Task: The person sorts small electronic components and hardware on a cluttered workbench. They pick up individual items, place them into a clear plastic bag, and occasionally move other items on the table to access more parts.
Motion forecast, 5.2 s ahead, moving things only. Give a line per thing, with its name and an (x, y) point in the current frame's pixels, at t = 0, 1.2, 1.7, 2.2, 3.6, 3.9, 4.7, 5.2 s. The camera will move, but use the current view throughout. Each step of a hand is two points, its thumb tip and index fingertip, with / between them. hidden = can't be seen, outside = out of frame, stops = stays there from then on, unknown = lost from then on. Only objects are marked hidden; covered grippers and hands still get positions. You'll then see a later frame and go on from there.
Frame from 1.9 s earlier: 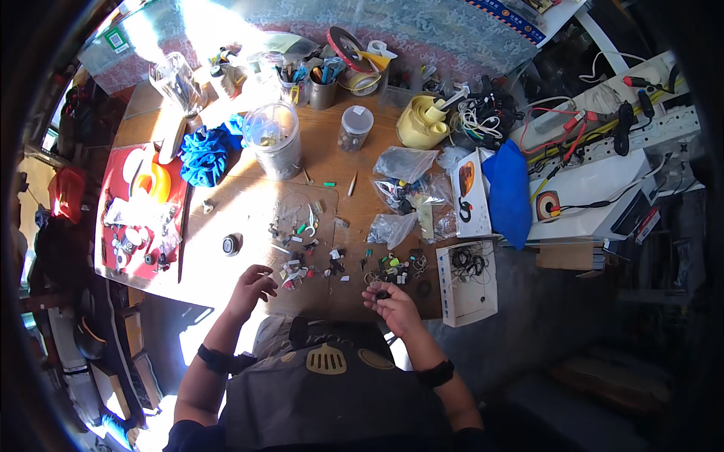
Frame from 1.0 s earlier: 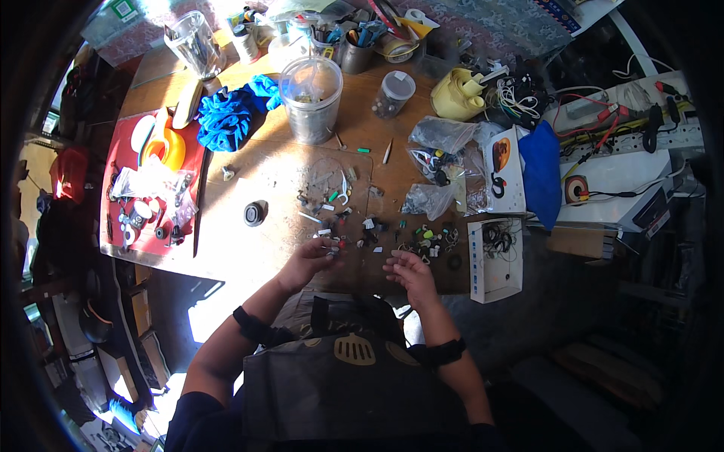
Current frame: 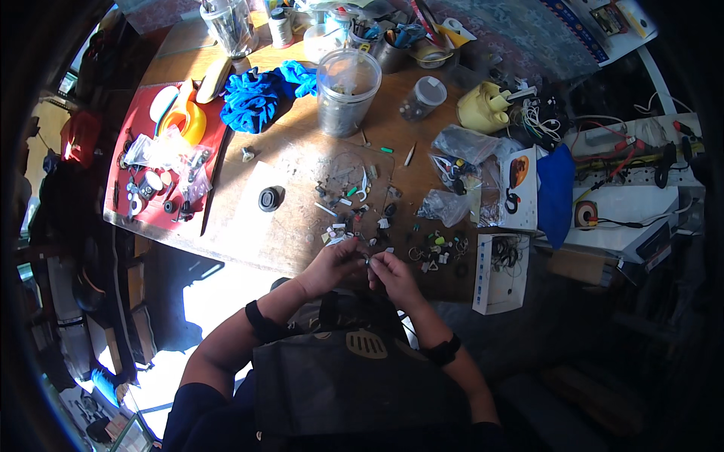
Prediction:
small shiny metal clip: (368, 261) (361, 255) (363, 257) (364, 262) (464, 219) (461, 212) hidden hidden
left hand: (362, 264)/(366, 259) (358, 258)/(364, 251) (359, 264)/(365, 254) (357, 265)/(365, 255) (392, 232)/(388, 231) (448, 218)/(433, 213) (440, 216)/(433, 212) (425, 219)/(420, 211)
right hand: (373, 262)/(369, 267) (365, 262)/(367, 255) (370, 259)/(366, 260) (371, 258)/(366, 267) (462, 221)/(464, 215) (460, 216)/(461, 206) (457, 222)/(450, 192) (452, 211)/(452, 208)

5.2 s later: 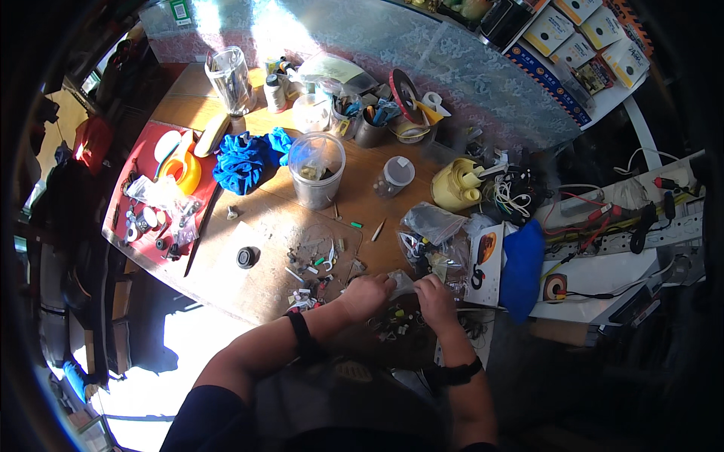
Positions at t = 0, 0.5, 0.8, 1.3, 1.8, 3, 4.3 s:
small crumpled clear bag of hardware: (402, 285) (406, 294) (403, 296) (407, 300) hidden (499, 142) (507, 149)
left hand: (390, 296)/(386, 288) (385, 303)/(390, 293) (391, 309)/(398, 294) (392, 308)/(400, 294) (392, 306)/(398, 289) (249, 317)/(248, 319) (237, 320)/(238, 323)
right hand: (417, 289)/(417, 286) (423, 297)/(420, 293) (410, 302)/(412, 296) (406, 306)/(407, 303) (417, 304)/(416, 299) (517, 137)/(514, 137) (540, 143)/(537, 142)

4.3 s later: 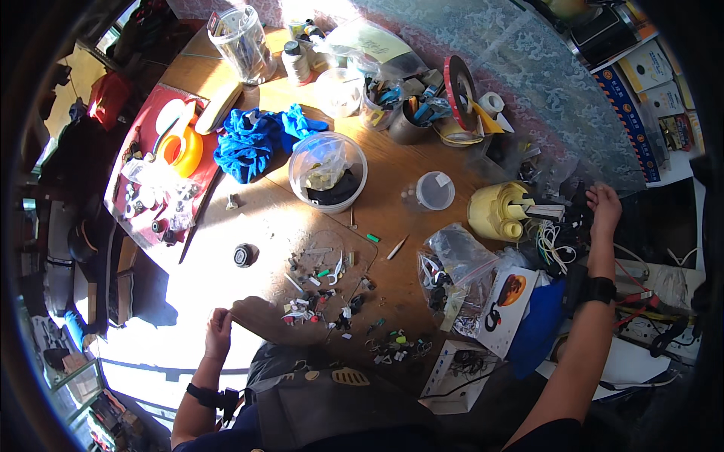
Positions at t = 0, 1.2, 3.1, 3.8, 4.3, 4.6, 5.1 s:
round black cap: (244, 255) (233, 273) (172, 248) stops
small metal knob fitting: (233, 201) (233, 201) (233, 201) (263, 265) (248, 265) (197, 232) hidden
left hand: (231, 314)/(231, 315) (246, 285)/(235, 266) (241, 244)/(233, 214) (269, 267)/(272, 258) (250, 258)/(261, 257) (209, 232)/(206, 225) (153, 169)/(152, 164)
right hand: (600, 184)/(597, 181) (380, 372)/(383, 368) (354, 391)/(361, 390) (362, 397)/(364, 396) (366, 391)/(368, 390) (370, 387)/(372, 383) (369, 376)/(372, 373)

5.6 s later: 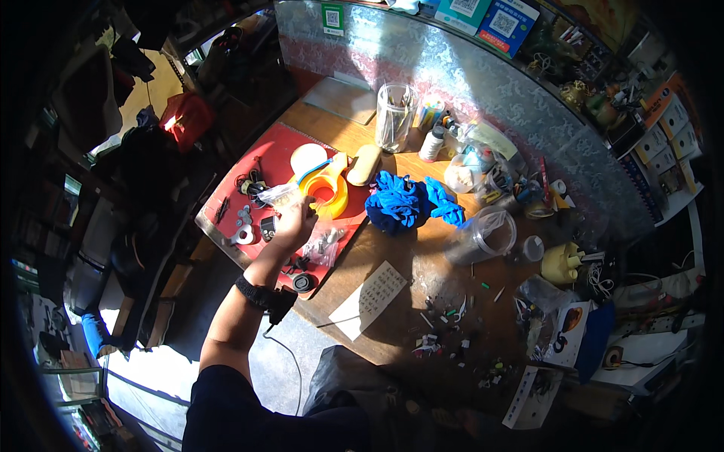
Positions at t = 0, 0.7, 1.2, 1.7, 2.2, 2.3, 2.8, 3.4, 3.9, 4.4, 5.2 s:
small clear zip bag: (305, 215) (393, 341) (400, 345) (402, 344) (399, 343) (399, 344) (400, 346) (397, 349) (401, 351) (344, 238) hidden
left hand: (316, 214)/(315, 206) (403, 342)/(392, 344) (402, 358)/(399, 354) (404, 361)/(402, 357) (401, 363)/(396, 355) (400, 362)/(395, 353) (401, 361)/(404, 358) (392, 362)/(386, 348) (395, 346)/(401, 331) (331, 228)/(339, 222) (416, 341)/(427, 332)
right hand: (457, 410)/(458, 409) (393, 359)/(398, 347) (405, 357)/(398, 358) (407, 358)/(403, 359) (404, 361)/(400, 361) (406, 360)/(403, 361) (404, 363)/(408, 361) (400, 362)/(405, 361) (407, 356)/(406, 358) (466, 379)/(463, 378) (486, 409)/(493, 403)

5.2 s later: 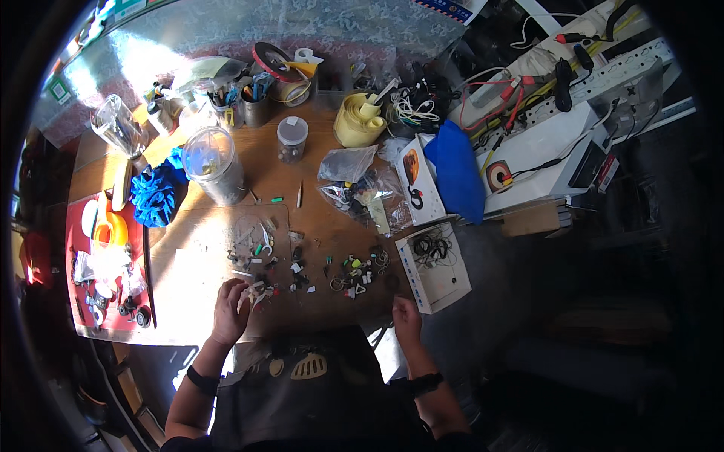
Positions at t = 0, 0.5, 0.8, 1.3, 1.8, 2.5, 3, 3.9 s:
bunch of black, green and yellow small parts: (358, 272) (357, 274) (347, 271) (338, 273) (332, 275) (333, 273) (354, 266) (380, 210)
left hand: (246, 301)/(245, 286) (300, 301)/(297, 287) (298, 296)/(297, 282) (325, 289)/(323, 267) (310, 291)/(313, 274) (310, 297)/(311, 285) (337, 238)/(343, 226) (347, 241)/(343, 236)
right hand: (392, 308)/(396, 299) (362, 283)/(376, 253) (352, 280)/(362, 249) (335, 296)/(339, 251) (333, 300)/(324, 261) (333, 284)/(329, 277) (350, 246)/(348, 248) (379, 203)/(378, 202)

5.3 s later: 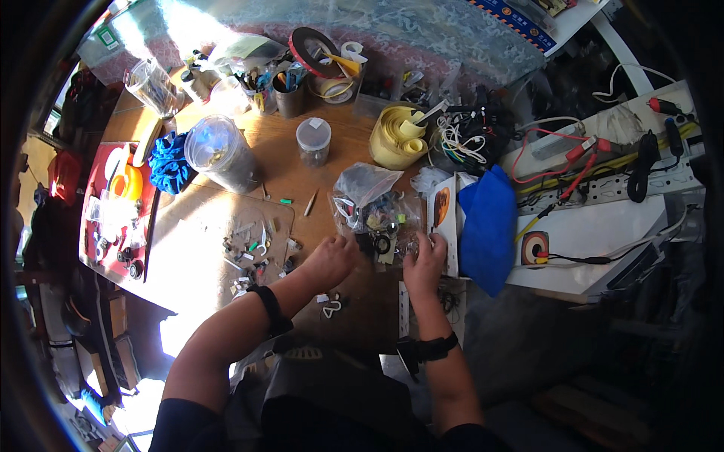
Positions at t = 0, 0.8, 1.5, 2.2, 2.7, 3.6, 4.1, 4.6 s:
black rubber ring: hidden hidden (407, 280) (418, 322) (391, 332) (391, 338) (373, 321) (356, 304)
left hand: (347, 263)/(349, 253) (335, 256)/(343, 251) (355, 302)/(362, 292) (378, 272)/(378, 258) (388, 335)/(391, 328) (240, 288)/(222, 273) (248, 283)/(233, 260) (249, 278)/(249, 268)
right hand: (413, 251)/(420, 235) (388, 260)/(390, 253) (413, 280)/(404, 284) (425, 322)/(425, 312) (401, 337)/(398, 324) (396, 334)/(396, 329) (382, 324)/(386, 312) (350, 311)/(361, 295)

